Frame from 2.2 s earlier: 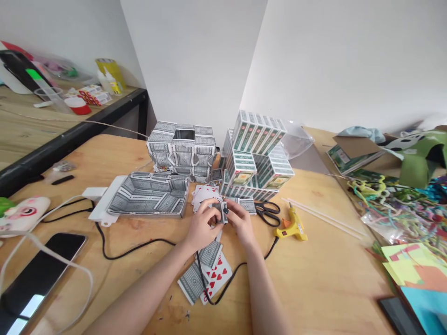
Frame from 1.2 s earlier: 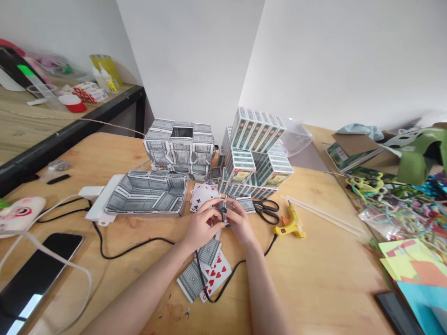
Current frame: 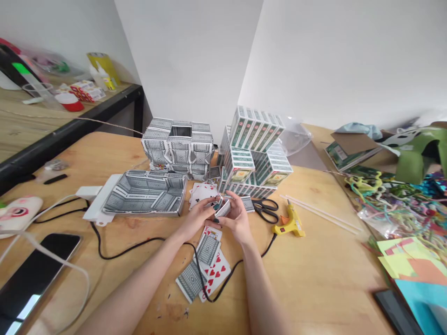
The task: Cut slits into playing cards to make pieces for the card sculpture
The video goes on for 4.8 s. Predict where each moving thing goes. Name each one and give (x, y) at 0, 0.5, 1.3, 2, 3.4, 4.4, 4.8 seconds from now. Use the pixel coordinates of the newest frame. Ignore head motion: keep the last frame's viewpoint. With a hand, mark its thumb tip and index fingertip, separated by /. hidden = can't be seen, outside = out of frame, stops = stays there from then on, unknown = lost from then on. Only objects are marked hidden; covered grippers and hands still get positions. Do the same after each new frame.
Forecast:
king of hearts playing card: (221, 207) (222, 204) (219, 205) (220, 207) (211, 205) (228, 205) (230, 207)
left hand: (217, 207)/(220, 199) (221, 214)/(218, 194) (217, 214)/(218, 196) (218, 216)/(219, 198) (207, 204)/(205, 204) (213, 215)/(219, 202) (215, 211)/(219, 207)
right hand: (219, 220)/(229, 193) (227, 210)/(230, 194) (228, 205)/(221, 205) (228, 205)/(224, 206) (213, 213)/(215, 214) (239, 203)/(244, 200) (243, 204)/(246, 201)

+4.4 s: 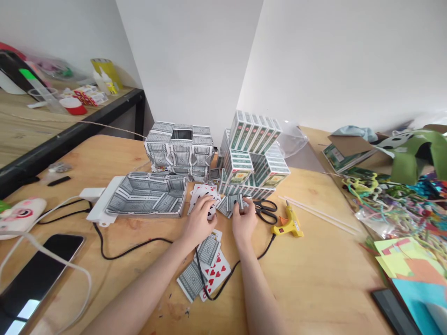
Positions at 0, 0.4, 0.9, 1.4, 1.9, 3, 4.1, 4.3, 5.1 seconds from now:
king of hearts playing card: (228, 206) (230, 207) (233, 206) (224, 211) (228, 214) (225, 217) (219, 212) (220, 210) (218, 203)
black clubs playing card: hidden hidden hidden hidden hidden (235, 210) (230, 198) (234, 196) (221, 214)
left hand: (213, 215)/(219, 203) (215, 211)/(219, 207) (213, 208)/(217, 208) (203, 207)/(210, 207) (211, 217)/(213, 208) (222, 224)/(211, 232) (208, 206)/(208, 211) (211, 207)/(210, 208) (210, 206)/(204, 206)
right hand: (239, 204)/(243, 201) (242, 204)/(245, 202) (247, 203)/(244, 201) (236, 206)/(232, 209) (246, 213)/(242, 211) (247, 213)/(246, 208) (232, 211)/(228, 213) (242, 209)/(233, 209) (221, 217)/(220, 214)

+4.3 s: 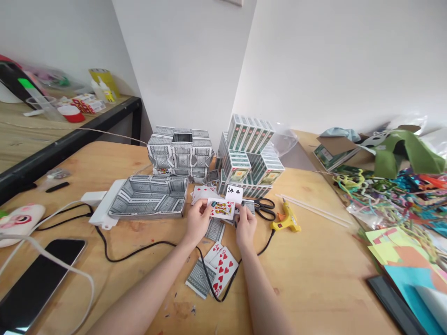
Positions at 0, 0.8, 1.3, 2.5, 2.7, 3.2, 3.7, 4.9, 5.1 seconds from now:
black clubs playing card: (234, 195) (223, 211) (226, 202) (228, 207) stops
left hand: (212, 206)/(212, 206) (212, 204)/(205, 206) (214, 206)/(213, 197) (214, 206)/(213, 204) stops
right hand: (242, 206)/(233, 207) (223, 214)/(222, 212) (229, 208)/(227, 217) (227, 211)/(227, 205) stops

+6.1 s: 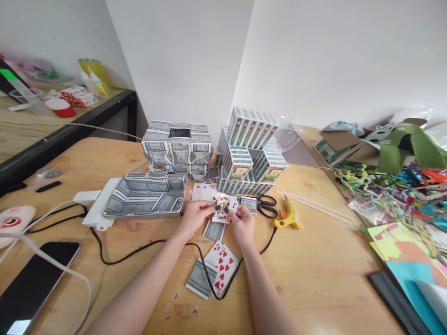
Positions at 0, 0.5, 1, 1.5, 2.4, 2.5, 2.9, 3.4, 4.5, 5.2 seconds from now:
left hand: (219, 208)/(219, 205) (217, 208)/(216, 207) (213, 204)/(211, 213) (220, 209)/(218, 212) (214, 206)/(215, 209) (214, 207)/(216, 210) (221, 215)/(222, 219) (215, 211)/(219, 210) (217, 211)/(221, 210) (221, 214)/(224, 216)
right hand: (228, 210)/(231, 211) (228, 211)/(232, 213) (223, 213)/(228, 215) (232, 207)/(233, 207) (230, 209)/(226, 203) (230, 209)/(226, 203) (233, 211)/(232, 208) (231, 211)/(231, 207) (231, 212)/(230, 219) (237, 211)/(235, 203)

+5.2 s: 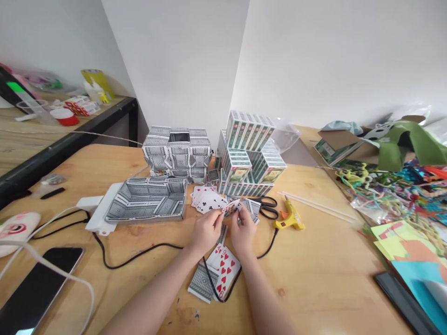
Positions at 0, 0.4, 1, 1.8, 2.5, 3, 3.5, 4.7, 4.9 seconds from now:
king of hearts playing card: (230, 207) (230, 209) (227, 206) (229, 210) (230, 209) (226, 207) (224, 211) (215, 208) (212, 214)
left hand: (222, 216)/(224, 219) (223, 217)/(225, 219) (217, 213)/(220, 215) (220, 216)/(224, 216) (221, 217)/(226, 217) (217, 213)/(220, 217) (220, 213)/(216, 219) (211, 206)/(206, 215) (214, 207)/(211, 212)
right hand: (237, 213)/(235, 205) (237, 213)/(232, 214) (235, 212)/(231, 206) (236, 211)/(234, 206) (236, 209)/(233, 208) (239, 204)/(233, 213) (231, 207)/(223, 211) (220, 211)/(215, 221) (218, 213)/(215, 223)

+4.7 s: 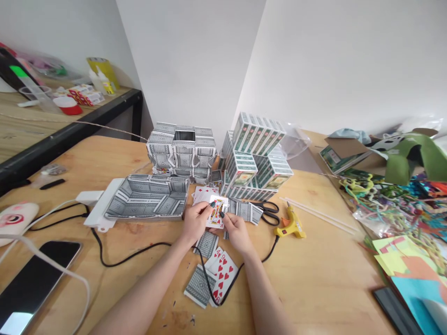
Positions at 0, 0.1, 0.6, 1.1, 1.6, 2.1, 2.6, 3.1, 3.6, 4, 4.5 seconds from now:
king of hearts playing card: (217, 211) (213, 217) (214, 214) (215, 214) (221, 214) (221, 216) (221, 218) stops
left hand: (213, 209)/(207, 218) (215, 210)/(212, 215) (218, 208)/(217, 208) (216, 204)/(218, 202) (213, 208)/(215, 197) (213, 209)/(217, 199) (215, 209)/(218, 198) (214, 211)/(218, 209) (214, 210)/(219, 201) (213, 211)/(219, 203) (213, 211)/(219, 206)
right hand: (222, 215)/(216, 225) (220, 217)/(216, 227) (213, 222)/(215, 231) (219, 218)/(215, 216) (229, 213)/(229, 204) (231, 211)/(231, 202) (231, 212)/(228, 207) (228, 215)/(227, 209) (228, 214)/(227, 207) (228, 214)/(227, 207) (228, 215)/(227, 211)

